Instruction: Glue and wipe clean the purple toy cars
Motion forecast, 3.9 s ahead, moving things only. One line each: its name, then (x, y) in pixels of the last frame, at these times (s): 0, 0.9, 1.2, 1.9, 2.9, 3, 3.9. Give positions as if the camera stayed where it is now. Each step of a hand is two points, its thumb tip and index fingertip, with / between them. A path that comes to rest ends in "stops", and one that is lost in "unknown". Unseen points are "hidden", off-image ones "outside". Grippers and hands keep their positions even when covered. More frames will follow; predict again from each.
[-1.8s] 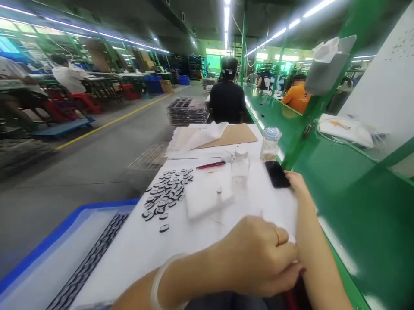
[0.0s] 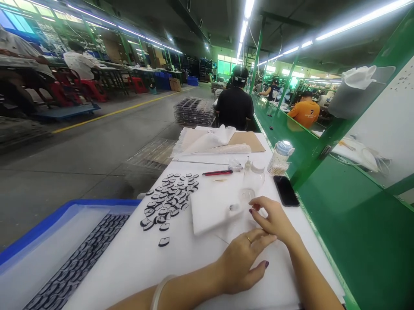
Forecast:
white foam block: (215, 208) (218, 203) (221, 201) (227, 200) stops
left hand: (263, 265)/(275, 239) (206, 196)/(199, 190) (212, 199)/(205, 188) (195, 221)/(197, 220) (196, 233)/(195, 242) (206, 243)/(211, 249) (217, 237)/(220, 248)
right hand: (253, 211)/(249, 207) (239, 217)/(238, 211) (248, 205)/(257, 211) (264, 201)/(266, 195) (296, 195)/(297, 194) (293, 196)/(295, 196) (291, 187)/(292, 185)

